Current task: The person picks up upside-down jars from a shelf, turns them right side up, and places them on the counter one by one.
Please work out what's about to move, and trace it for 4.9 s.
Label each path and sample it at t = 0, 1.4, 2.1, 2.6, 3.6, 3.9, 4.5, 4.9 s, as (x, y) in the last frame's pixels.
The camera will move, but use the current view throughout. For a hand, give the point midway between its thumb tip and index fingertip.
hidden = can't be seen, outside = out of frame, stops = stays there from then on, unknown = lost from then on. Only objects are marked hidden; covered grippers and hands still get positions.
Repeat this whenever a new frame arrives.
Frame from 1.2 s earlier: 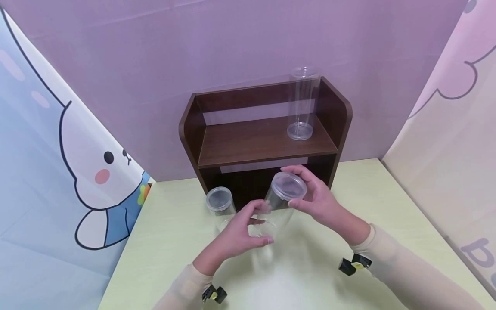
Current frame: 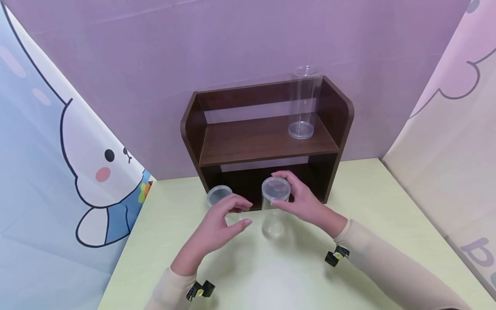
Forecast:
left hand: (250, 215) (247, 217) (246, 216) (244, 216) (219, 204) (216, 202) (197, 176) (202, 166)
right hand: (270, 190) (261, 193) (261, 193) (264, 193) (301, 190) stops

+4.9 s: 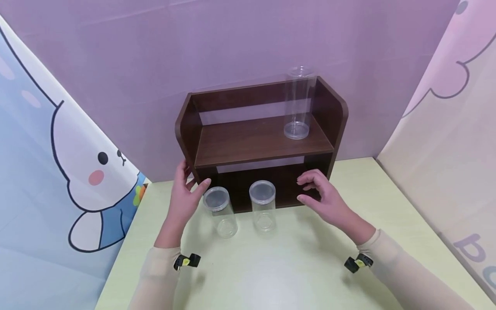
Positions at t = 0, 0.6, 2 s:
right hand: (298, 191) (303, 175) (298, 112)

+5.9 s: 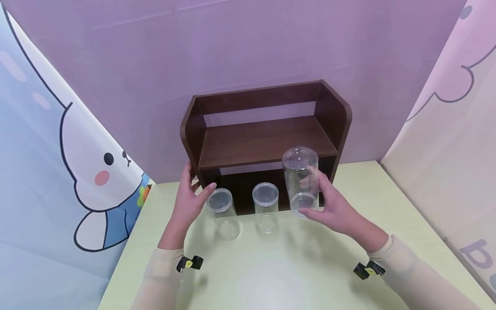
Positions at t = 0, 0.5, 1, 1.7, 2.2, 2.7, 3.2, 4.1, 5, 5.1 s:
clear plastic jar with lid: (302, 181) (296, 184) (284, 191) (277, 201) (272, 206) (271, 209) (272, 204) (278, 202) (274, 198) (274, 198)
left hand: (204, 170) (189, 171) (221, 183) (251, 185) (260, 189) (261, 195) (251, 200) (251, 207) (244, 204) (245, 205)
right hand: (301, 190) (298, 192) (288, 203) (281, 211) (278, 215) (278, 217) (285, 211) (293, 202) (301, 192) (301, 192)

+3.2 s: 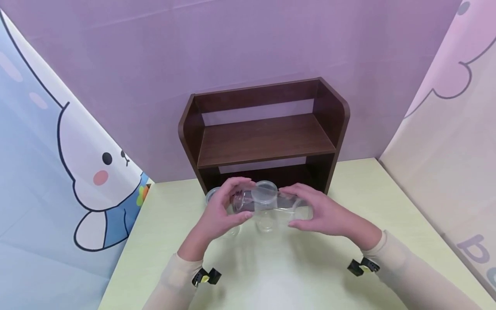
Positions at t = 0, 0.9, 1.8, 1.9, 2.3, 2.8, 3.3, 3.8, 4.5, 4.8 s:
clear plastic jar with lid: (271, 202) (277, 200) (273, 196) (272, 196) (274, 196) (280, 204) (297, 211) (311, 195) stops
left hand: (250, 198) (250, 205) (243, 203) (244, 204) (249, 209) (260, 222) (256, 220) (245, 220) (245, 224) (244, 225)
right hand: (284, 209) (292, 200) (300, 190) (300, 190) (301, 187) (297, 185) (299, 185) (307, 177) stops

